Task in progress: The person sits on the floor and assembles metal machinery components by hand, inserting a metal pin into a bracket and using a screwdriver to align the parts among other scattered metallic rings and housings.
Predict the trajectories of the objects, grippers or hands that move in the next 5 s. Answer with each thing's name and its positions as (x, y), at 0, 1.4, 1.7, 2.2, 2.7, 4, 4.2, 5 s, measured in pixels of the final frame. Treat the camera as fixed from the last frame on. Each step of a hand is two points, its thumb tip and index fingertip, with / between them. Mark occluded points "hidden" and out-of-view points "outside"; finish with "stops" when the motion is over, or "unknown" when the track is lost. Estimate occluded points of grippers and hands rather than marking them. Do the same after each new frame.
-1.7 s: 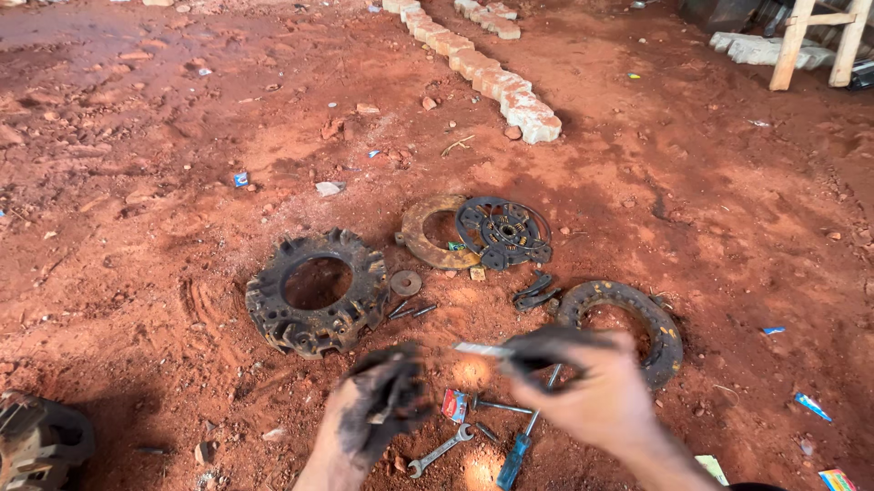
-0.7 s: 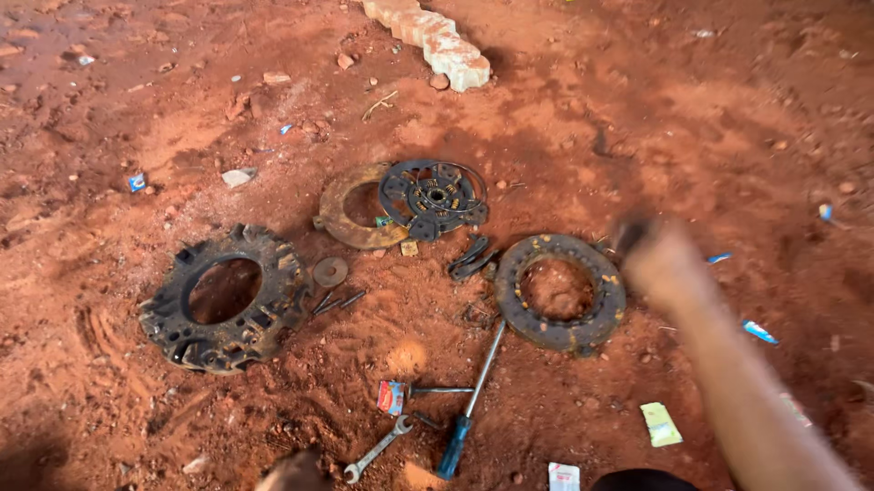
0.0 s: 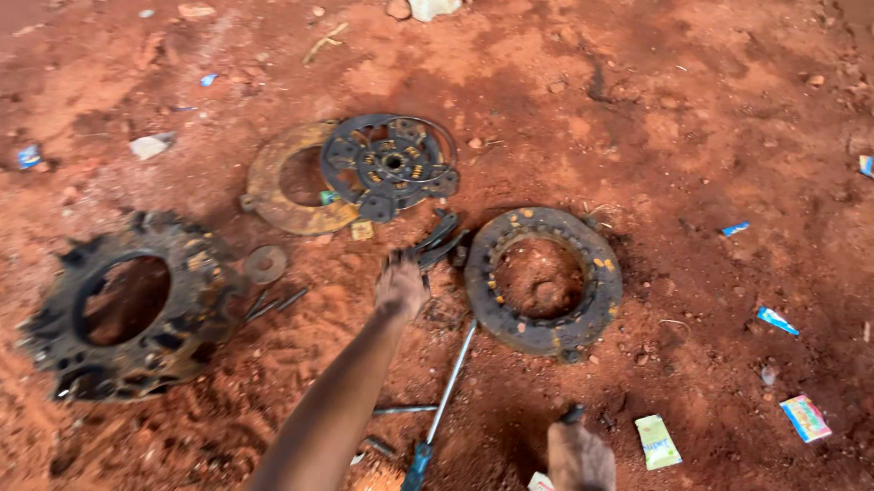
silver metal pin: hidden (632, 366) (522, 343) (424, 345) (284, 349) outside outside (286, 452)
dark forked lever bracket: (434, 237) (389, 437) (426, 432) (384, 423) (299, 454) outside outside outside
dark forked lever bracket: (440, 251) (400, 452) (409, 468) (354, 490) stops
dark forked lever bracket: (421, 250) (383, 454) (411, 447) (381, 434) (297, 477) hidden hidden hidden
left hand: (420, 271)/(409, 254) (379, 454)/(396, 410) (401, 454)/(421, 412) (402, 419)/(401, 409) (315, 453)/(304, 465) (248, 440)/(340, 429) (257, 450)/(327, 422) outside/(253, 428)
right hand: (516, 456)/(533, 447) (610, 375)/(601, 362) (532, 345)/(516, 330) (551, 291)/(532, 281) (295, 290)/(277, 296) outside outside/(347, 476) (298, 480)/(331, 434)

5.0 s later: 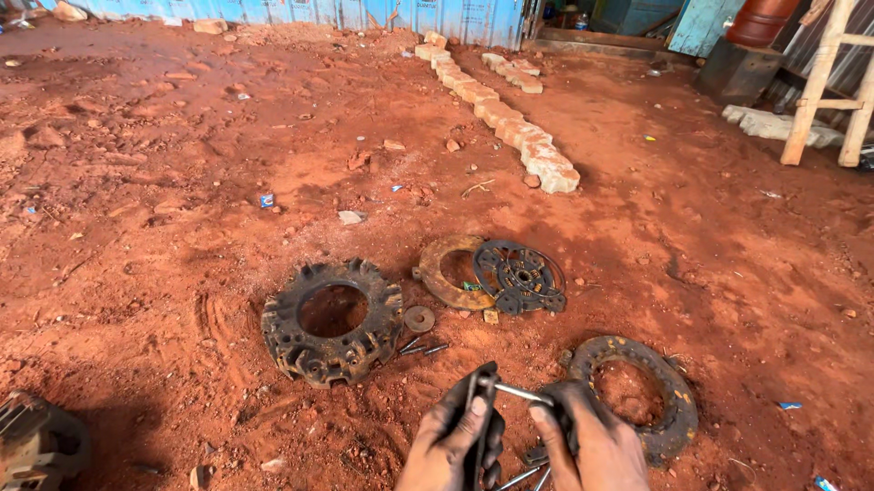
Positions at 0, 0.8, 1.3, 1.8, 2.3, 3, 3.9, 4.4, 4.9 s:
silver metal pin: (522, 393) (515, 388) (535, 402) (531, 410) (508, 394) (494, 402) (497, 404) (504, 405) (495, 407)
steel engine valve with flat head: (518, 480) (518, 480) (518, 480) (518, 480) (518, 480) (523, 469) (524, 353) (566, 381) (532, 384)
left hand: (482, 400)/(494, 375) (487, 403)/(489, 371) (510, 430)/(501, 373) (505, 432)/(506, 377) (487, 409)/(491, 386) (465, 387)/(473, 399) (469, 409)/(475, 407) (478, 411)/(481, 403) (473, 408)/(483, 402)
right hand: (537, 408)/(550, 391) (541, 400)/(550, 403) (559, 389)/(572, 436) (557, 415)/(554, 461) (526, 407)/(524, 415) outside/(503, 465) (543, 376)/(532, 361) (601, 417)/(586, 388) (587, 427)/(568, 390)

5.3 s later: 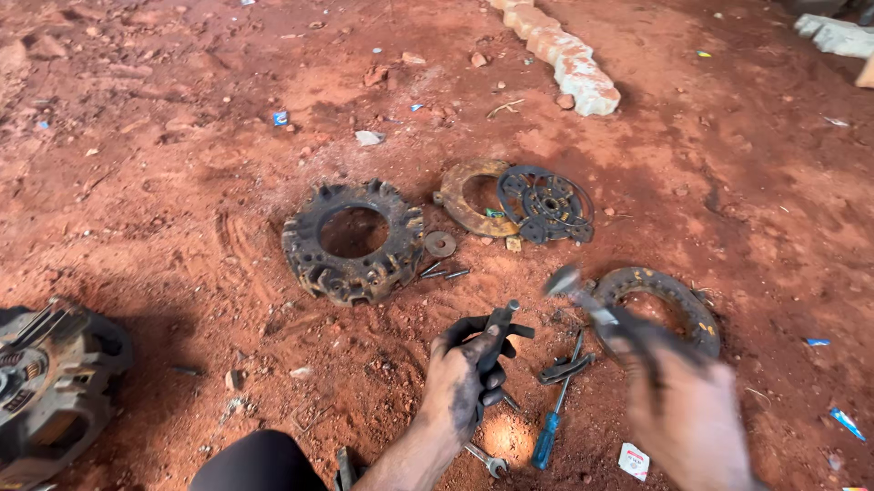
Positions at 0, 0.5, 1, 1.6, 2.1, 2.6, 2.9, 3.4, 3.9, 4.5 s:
silver metal pin: (519, 330) (521, 332) (532, 341) (532, 330) (529, 343) (524, 329) (536, 322) (549, 340) (547, 326) (537, 325)
dark forked lever bracket: (490, 348) (491, 350) (496, 362) (500, 348) (499, 360) (490, 359) (500, 366) (516, 385) (513, 376) (518, 371)
steel engine valve with flat head: (587, 301) (594, 312) (521, 334) (566, 320) (547, 312) (605, 287) (590, 310) (560, 357) (521, 416) (521, 416)
left hand: (493, 335)/(493, 323) (495, 337)/(500, 325) (504, 343)/(511, 330) (506, 334)/(513, 334) (511, 341)/(512, 318) (493, 327)/(509, 314) (481, 329)/(512, 338) (506, 336)/(532, 341) (512, 332)/(523, 313) (518, 339)/(517, 309)
right hand: (633, 353)/(614, 322) (607, 356)/(605, 328) (576, 375)/(557, 342) (591, 376)/(592, 351) (590, 364)/(582, 342) (620, 340)/(621, 327) (585, 350)/(576, 329) (567, 349)/(573, 348) (564, 343)/(569, 336) (571, 349)/(565, 356)

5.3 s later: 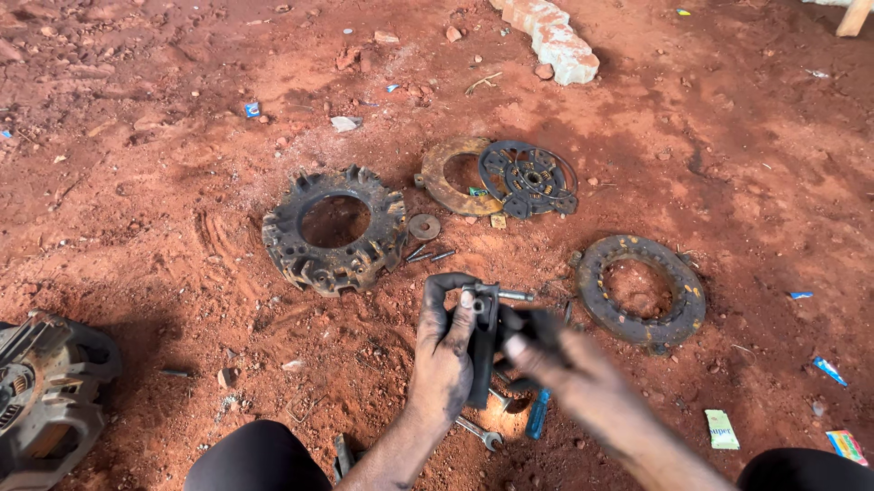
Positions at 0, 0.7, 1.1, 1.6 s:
silver metal pin: (505, 293) (486, 298) (503, 292) (494, 294)
dark forked lever bracket: (481, 341) (512, 331) (527, 333) (523, 337)
left hand: (468, 299)/(479, 290) (452, 287)/(463, 308) (485, 305)/(482, 295) (483, 304)/(479, 304)
right hand: (523, 352)/(523, 332) (524, 342)/(517, 326) (537, 337)/(519, 316) (530, 337)/(513, 331)

